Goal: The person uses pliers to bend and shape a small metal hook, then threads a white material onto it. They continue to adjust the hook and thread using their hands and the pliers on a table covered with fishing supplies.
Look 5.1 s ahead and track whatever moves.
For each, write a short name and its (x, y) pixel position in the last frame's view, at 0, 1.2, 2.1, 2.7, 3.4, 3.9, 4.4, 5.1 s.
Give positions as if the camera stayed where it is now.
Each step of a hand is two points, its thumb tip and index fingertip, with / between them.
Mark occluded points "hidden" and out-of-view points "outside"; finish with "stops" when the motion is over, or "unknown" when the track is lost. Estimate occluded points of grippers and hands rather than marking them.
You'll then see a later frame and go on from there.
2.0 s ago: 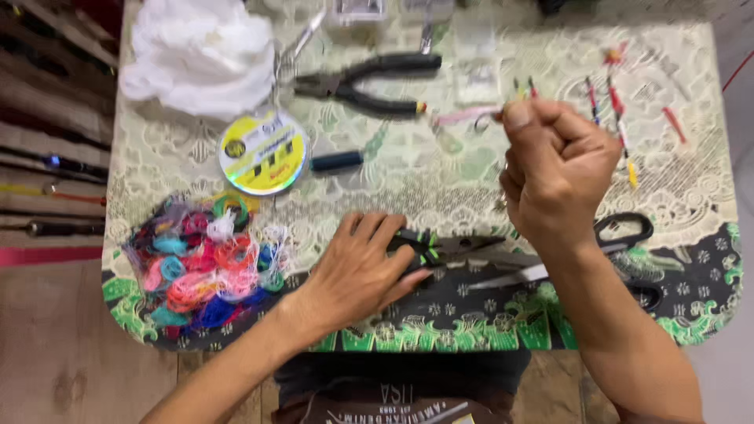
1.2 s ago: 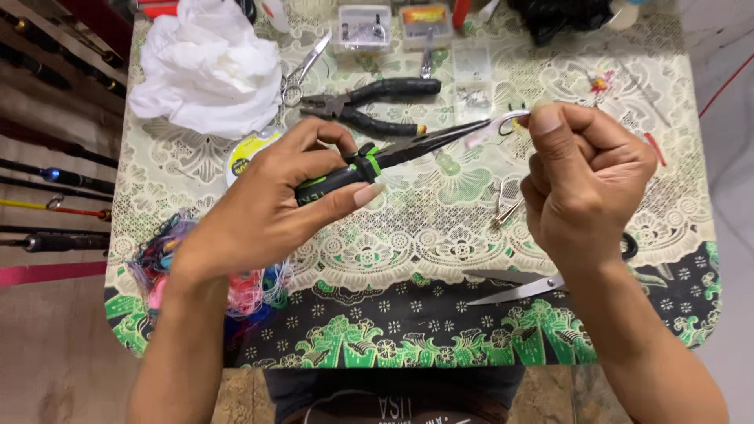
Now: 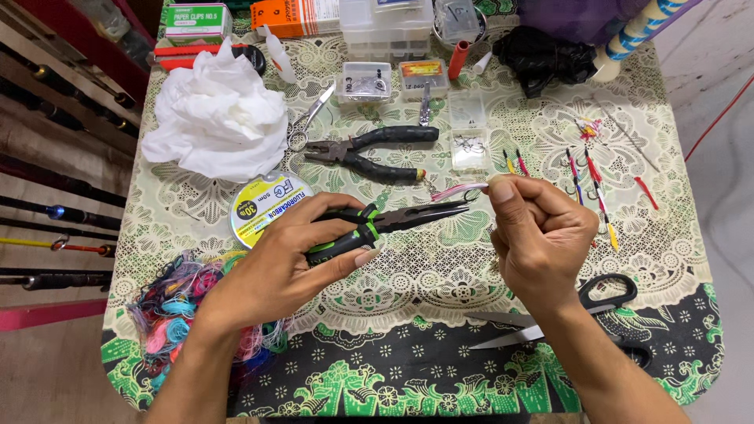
green and black needle-nose pliers: (379, 223) (379, 223) (378, 224) (372, 228) (375, 231) (376, 229) (369, 221) (373, 237)
fishing hook with pink and white thread: (465, 188) (447, 199) (446, 198) (438, 203) (442, 203) (442, 201) (430, 189) (436, 218)
left hand: (364, 259)/(365, 240) (368, 256)/(362, 238) (371, 258)/(360, 188) (352, 252)/(354, 213) (357, 251)/(360, 218) (356, 252)/(361, 217) (352, 244)/(349, 209) (349, 260)/(350, 219)
right hand: (497, 188)/(489, 185) (480, 196)/(472, 200) (479, 197)/(470, 195) (469, 202)/(461, 206) (476, 203)/(467, 202) (479, 204)/(469, 199) (460, 220)/(456, 219) (472, 229)/(471, 223)

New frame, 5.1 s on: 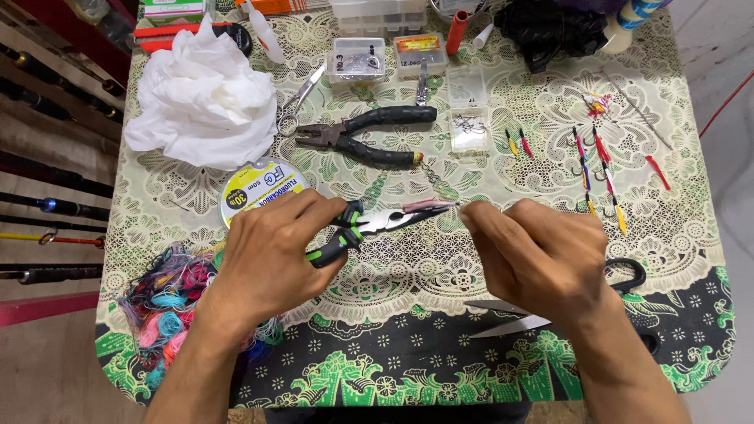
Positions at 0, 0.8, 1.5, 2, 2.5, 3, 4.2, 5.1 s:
fishing hook with pink and white thread: (431, 205) (446, 223) (435, 188) (429, 191) (437, 215) (444, 221) (434, 200) (443, 219)
right hand: (470, 216)/(468, 209) (480, 195)/(482, 195) (464, 214)/(465, 208) (454, 222)/(458, 215) (474, 204)/(478, 204) (478, 192)/(478, 195) (465, 216)/(468, 219) (490, 198)/(493, 202)

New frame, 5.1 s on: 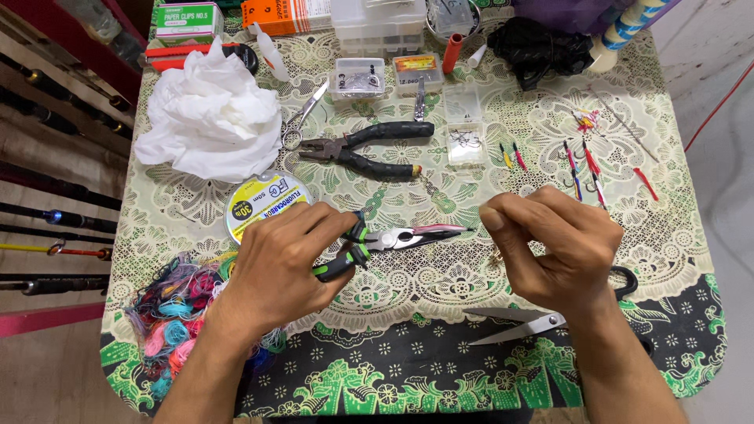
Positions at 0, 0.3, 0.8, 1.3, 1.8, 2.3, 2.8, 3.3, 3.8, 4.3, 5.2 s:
green and black needle-nose pliers: (376, 241) (373, 237) (377, 245) (370, 234) (368, 227) (374, 237) (377, 245) (370, 236) (367, 225) (374, 232) (368, 220)
fishing hook with pink and white thread: (442, 228) (439, 221) (447, 235) (439, 216) (434, 204) (440, 224) (446, 234) (441, 219) (434, 203) (438, 216) (434, 203)
left hand: (352, 261)/(352, 226) (349, 257)/(351, 223) (354, 263)/(356, 227) (345, 252)/(350, 217) (347, 244)/(343, 211) (348, 252)/(351, 221) (354, 262)/(356, 227) (347, 253)/(352, 221) (347, 246)/(345, 212) (349, 252)/(352, 218) (349, 237)/(351, 209)
right hand: (486, 208)/(489, 212) (489, 213)/(488, 218) (483, 207)/(484, 207) (465, 220)/(464, 215) (451, 234)/(454, 226) (474, 225)/(480, 221) (484, 208)/(485, 210) (468, 221)/(466, 212) (451, 231)/(451, 222) (472, 215)/(476, 215) (471, 176)/(466, 185)

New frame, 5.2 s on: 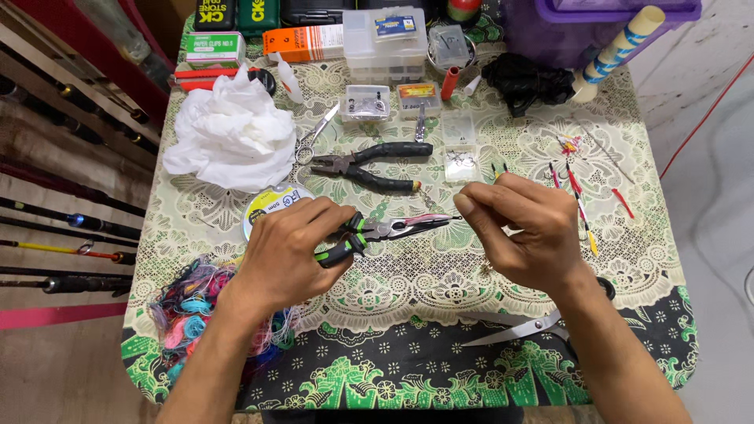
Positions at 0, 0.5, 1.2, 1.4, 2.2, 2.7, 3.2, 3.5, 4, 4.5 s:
green and black needle-nose pliers: (371, 231) (377, 187) (366, 163) (364, 154) (367, 157) (372, 172) (371, 176) (371, 175) (366, 158) (370, 155)
fishing hook with pink and white thread: (430, 218) (446, 172) (440, 144) (435, 134) (435, 133) (440, 153) (443, 162) (442, 160) (438, 138) (439, 130)
left hand: (354, 246)/(357, 221) (358, 208)/(361, 173) (354, 183)/(354, 149) (348, 188)/(341, 139) (347, 187)/(343, 141) (338, 186)/(344, 153) (339, 197)/(346, 155) (339, 194)/(346, 152) (335, 182)/(345, 141) (336, 177)/(342, 138)
right hand: (461, 195)/(457, 202) (478, 145)/(476, 156) (469, 137)/(461, 145) (459, 149)/(456, 149) (453, 152)/(455, 161) (478, 143)/(478, 149) (477, 137)/(478, 134) (472, 139)/(472, 138) (458, 151)/(458, 144) (455, 151)/(457, 154)

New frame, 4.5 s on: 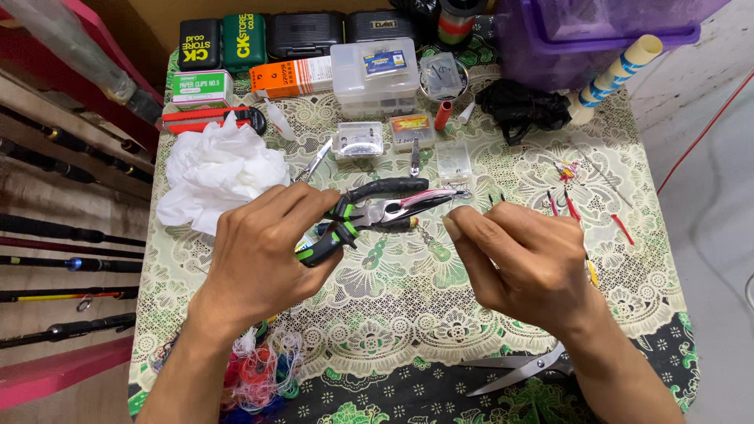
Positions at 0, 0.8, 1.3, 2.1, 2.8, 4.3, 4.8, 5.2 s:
green and black needle-nose pliers: (365, 214) (371, 234) (372, 241) (364, 220) (373, 226) (364, 226) (368, 223) (375, 241)
fishing hook with pink and white thread: (435, 194) (442, 221) (448, 230) (437, 197) (441, 208) (440, 205) (439, 203) (450, 231)
left hand: (333, 238)/(337, 201) (340, 250)/(342, 220) (340, 255)/(345, 224) (333, 240)/(340, 203) (336, 238)/(345, 209) (333, 245)/(337, 211) (335, 237)/(341, 205) (346, 253)/(349, 220)
right hand: (452, 220)/(454, 224) (482, 202)/(486, 210) (481, 200)/(481, 206) (457, 221)/(459, 225) (481, 225)/(483, 229) (462, 222)/(464, 220) (468, 235)/(474, 233) (494, 211)/(498, 219)

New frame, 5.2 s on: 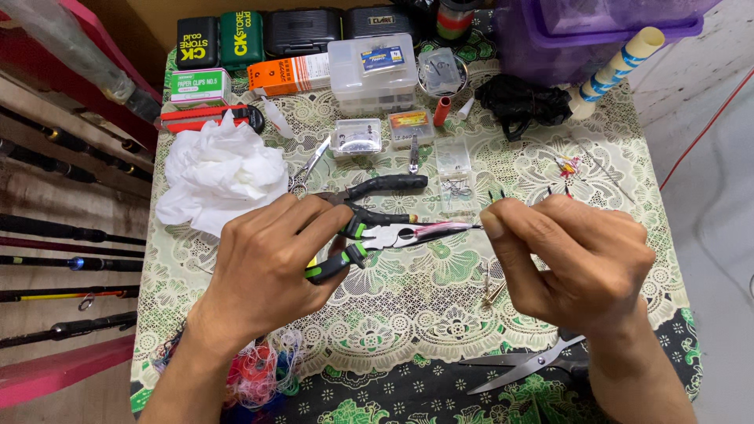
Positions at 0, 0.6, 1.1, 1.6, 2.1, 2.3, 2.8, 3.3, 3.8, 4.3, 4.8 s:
green and black needle-nose pliers: (373, 238) (370, 245) (360, 225) (361, 219) (372, 235) (374, 244) (369, 244) (374, 246) (366, 234) (365, 222) (377, 239)
fishing hook with pink and white thread: (448, 227) (450, 235) (440, 206) (435, 195) (445, 223) (452, 236) (452, 235) (454, 238) (449, 219) (442, 198) (452, 226)
left hand: (345, 251)/(346, 218) (341, 255)/(345, 221) (331, 241)/(334, 208) (332, 233)/(333, 202) (341, 250)/(341, 220) (343, 256)/(348, 223) (339, 249)/(344, 222) (343, 258)/(349, 223) (338, 244)/(340, 215) (333, 238)/(334, 208) (351, 248)/(347, 217)
right hand: (492, 207)/(496, 215) (489, 202)/(490, 207) (468, 219)/(468, 219) (460, 237)/(462, 234) (491, 212)/(492, 217) (492, 203)/(495, 206) (485, 206)/(486, 210) (504, 195)/(502, 204) (476, 213)/(474, 210) (460, 227)/(463, 223) (498, 220)/(501, 219)

